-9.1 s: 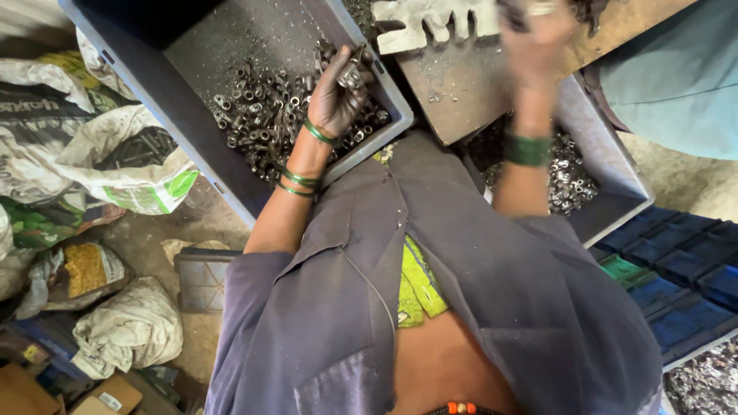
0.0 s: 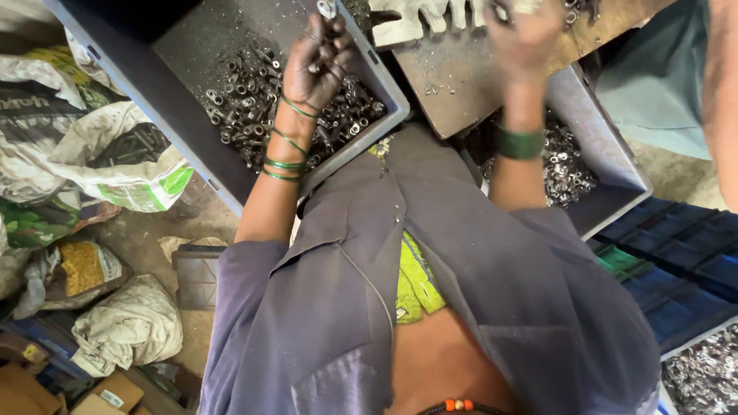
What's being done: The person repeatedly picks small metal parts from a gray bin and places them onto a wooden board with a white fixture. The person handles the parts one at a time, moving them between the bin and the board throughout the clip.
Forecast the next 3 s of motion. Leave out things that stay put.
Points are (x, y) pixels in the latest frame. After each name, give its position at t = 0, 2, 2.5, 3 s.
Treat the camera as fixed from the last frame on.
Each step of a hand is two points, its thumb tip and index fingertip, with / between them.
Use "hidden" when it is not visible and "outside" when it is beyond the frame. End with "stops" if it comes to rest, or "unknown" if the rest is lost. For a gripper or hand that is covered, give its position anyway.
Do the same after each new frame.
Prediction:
handful of small metal parts: (329, 25) (313, 68) (327, 69) (329, 79)
left hand: (312, 19)/(329, 21) (288, 50)/(299, 31) (309, 62)/(303, 41) (309, 46)/(319, 38)

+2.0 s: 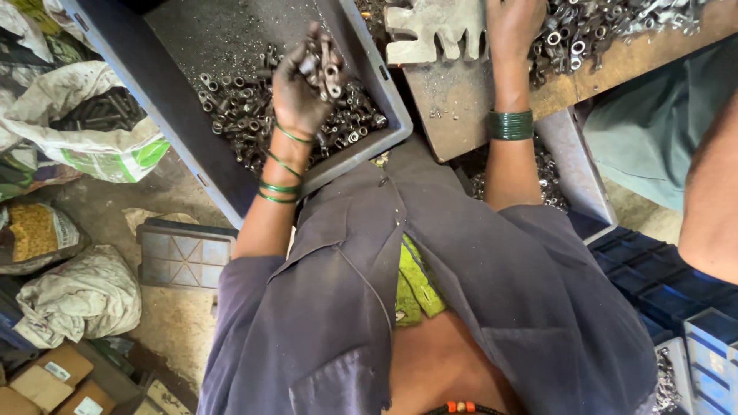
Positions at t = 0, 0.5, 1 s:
handful of small metal parts: (324, 67) (338, 71) (338, 80)
left hand: (301, 45)/(315, 28) (321, 62)/(318, 39) (323, 44)/(333, 36)

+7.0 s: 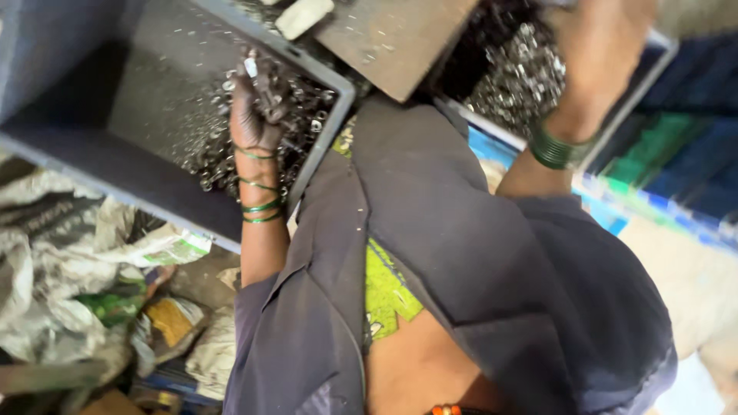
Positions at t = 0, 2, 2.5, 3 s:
handful of small metal parts: (266, 83) (278, 67) (266, 61) (268, 65)
left hand: (236, 74)/(249, 50) (249, 57)/(251, 44) (238, 49)/(239, 38) (244, 48)/(257, 40)

